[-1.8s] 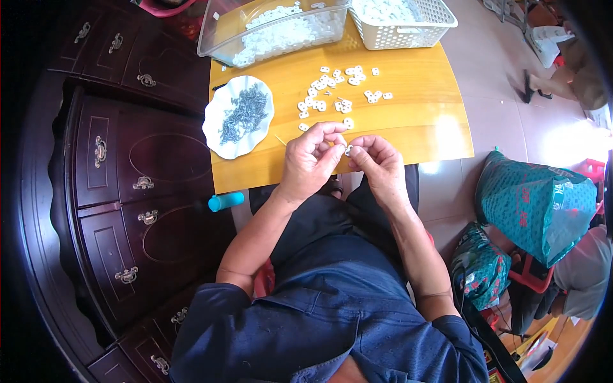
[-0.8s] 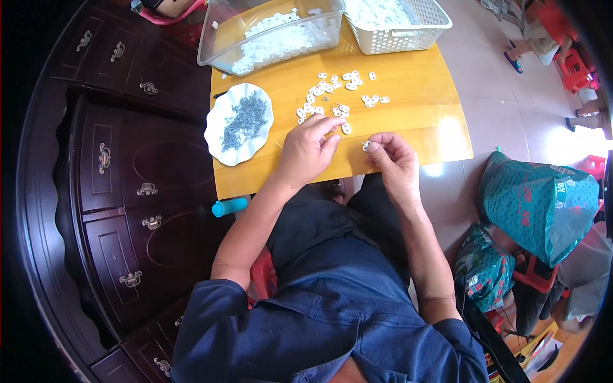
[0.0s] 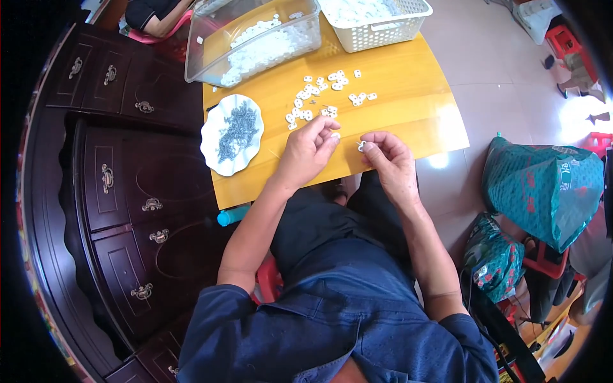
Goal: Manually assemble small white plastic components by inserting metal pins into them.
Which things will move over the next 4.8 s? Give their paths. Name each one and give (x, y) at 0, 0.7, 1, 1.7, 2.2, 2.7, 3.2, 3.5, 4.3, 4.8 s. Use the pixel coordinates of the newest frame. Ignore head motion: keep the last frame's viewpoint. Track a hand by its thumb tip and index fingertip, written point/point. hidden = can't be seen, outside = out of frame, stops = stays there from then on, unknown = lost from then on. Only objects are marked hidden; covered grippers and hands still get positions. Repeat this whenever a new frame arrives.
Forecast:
small white plastic piece: (362, 146) (356, 151) (357, 152) (359, 150) (360, 151) (361, 149) (363, 149) (375, 141) (399, 126) (410, 115)
small white plastic piece: (335, 136) (347, 143) (349, 144) (352, 145) (357, 147) (360, 147) (362, 148) hidden hidden hidden
left hand: (335, 139)/(335, 131) (345, 147)/(349, 133) (347, 150)/(351, 137) (351, 149)/(356, 137) (355, 151)/(360, 140) (368, 160)/(370, 133) (367, 155)/(369, 139) (367, 154)/(369, 140) (318, 118)/(317, 117) (317, 112)/(317, 109)
right hand: (365, 145)/(362, 140) (360, 149)/(357, 145) (361, 150)/(357, 145) (363, 149)/(360, 146) (365, 146)/(362, 145) (368, 145)/(362, 146) (372, 144)/(362, 148) (372, 144)/(363, 147) (401, 122)/(404, 126) (414, 113)/(419, 110)

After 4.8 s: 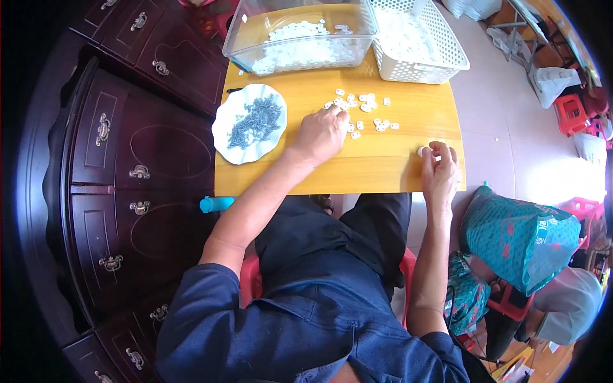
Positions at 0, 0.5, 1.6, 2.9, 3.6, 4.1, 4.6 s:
small white plastic piece: (355, 135) hidden hidden (324, 209) (320, 218) (315, 225) (314, 223)
left hand: (340, 125)/(340, 123) (298, 140)/(298, 140) (307, 171)/(306, 170) (301, 219)/(298, 210) (307, 228)/(305, 221) (308, 229)/(307, 225) (308, 224)/(306, 214)
right hand: (426, 151)/(431, 148) (352, 141)/(353, 137) (334, 144)/(339, 142) (327, 213)/(326, 211) (325, 222)/(319, 211) (321, 221)/(316, 211) (319, 222)/(316, 214)

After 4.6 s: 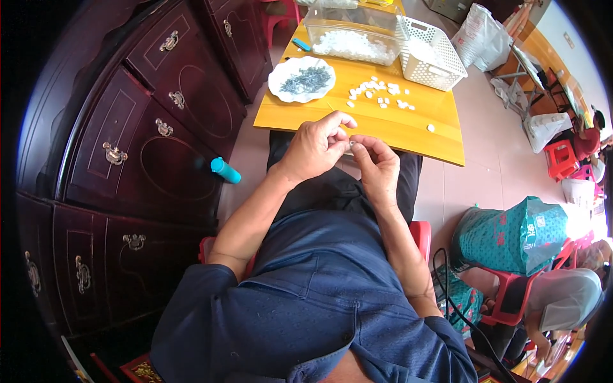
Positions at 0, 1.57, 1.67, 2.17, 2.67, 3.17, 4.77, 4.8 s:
small white plastic piece: (351, 144) (378, 136) (379, 136) (378, 137) (378, 137) (376, 137) stops
small white plastic piece: hidden hidden hidden hidden (361, 92) (359, 128) stops
left hand: (347, 142)/(351, 127) (349, 115)/(347, 108) (347, 105)/(345, 97) (350, 92)/(343, 89) (358, 95)/(357, 95) (358, 127)/(364, 123) (360, 134)/(363, 122) (360, 134)/(363, 123)
right hand: (354, 145)/(353, 139) (378, 136)/(377, 132) (381, 137)/(380, 132) (380, 138)/(379, 134) (381, 138)/(380, 133) (379, 138)/(378, 133) stops

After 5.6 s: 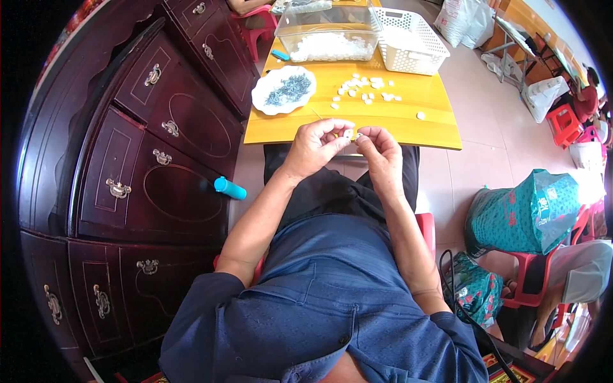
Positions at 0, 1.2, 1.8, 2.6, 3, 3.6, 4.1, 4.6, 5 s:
left hand: (347, 139)/(350, 128) (352, 149)/(353, 130) (355, 151)/(355, 136) (354, 145)/(345, 141) (353, 142)/(351, 147) (355, 143)/(352, 148) (354, 143)/(352, 147) (351, 141)/(349, 136) (350, 149)/(350, 133)
right hand: (360, 136)/(359, 133) (358, 139)/(352, 140) (361, 138)/(353, 139) (362, 135)/(354, 136) (363, 135)/(355, 136) (365, 135)/(358, 133) (364, 136)/(357, 135) (363, 136)/(356, 139) (359, 138)/(353, 144)

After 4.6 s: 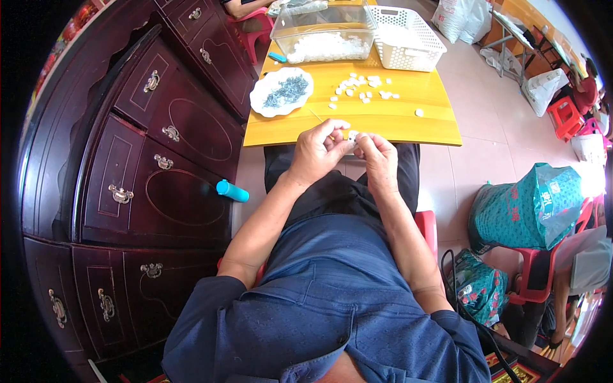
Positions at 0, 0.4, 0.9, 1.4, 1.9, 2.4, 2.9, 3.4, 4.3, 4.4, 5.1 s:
small white plastic piece: (352, 137) (349, 140) (347, 141) (346, 141) (365, 137) (395, 134) (420, 123) stops
small white plastic piece: (351, 138) (348, 140) (346, 141) (345, 141) (364, 137) hidden hidden hidden hidden hidden hidden
left hand: (349, 141)/(346, 135) (347, 148)/(347, 132) (347, 147)/(346, 134) (347, 146)/(348, 135) (366, 140)/(365, 134) (377, 126)/(380, 114) (360, 105)/(360, 102) (362, 106)/(365, 103) (329, 104)/(329, 103) (325, 108)/(327, 105) (334, 113)/(337, 110)
right hand: (360, 135)/(353, 138) (357, 137)/(351, 143) (355, 138)/(349, 144) (353, 140)/(348, 144) (372, 138)/(365, 141) (398, 133)/(395, 139) (422, 119)/(427, 127) (422, 117)/(426, 124) (363, 107)/(364, 103) (361, 104)/(361, 100) (357, 112)/(360, 112)

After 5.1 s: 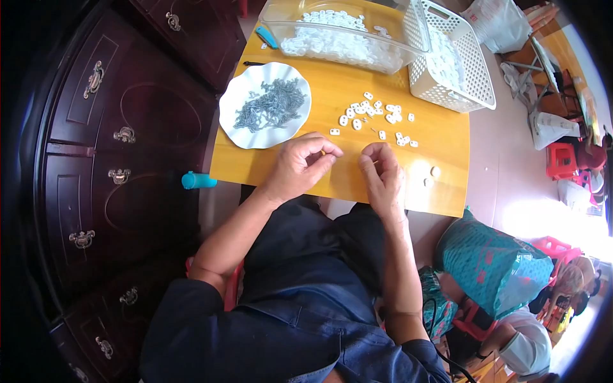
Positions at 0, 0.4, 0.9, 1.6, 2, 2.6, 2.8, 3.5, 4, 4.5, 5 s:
small white plastic piece: (365, 156) (362, 168) (362, 170) (362, 170) (367, 173) (364, 174) (361, 172) (371, 171) (372, 172) (373, 173) (395, 163)
left hand: (332, 157)/(337, 155) (347, 165)/(353, 159) (357, 167)/(368, 159) (361, 169)/(373, 154) (363, 171)/(374, 155) (362, 171)/(373, 159) (361, 170)/(372, 162) (346, 133)/(356, 122) (356, 134)/(353, 132) (358, 146)/(353, 144) (380, 202)/(385, 197)
right hand: (361, 158)/(365, 157) (368, 167)/(366, 162) (368, 173)/(365, 167) (364, 175)/(365, 167) (372, 177)/(372, 172) (367, 177)/(369, 173) (365, 176)/(368, 173) (374, 173)/(376, 169) (375, 176)/(377, 170) (376, 176)/(378, 170) (400, 168)/(400, 161)

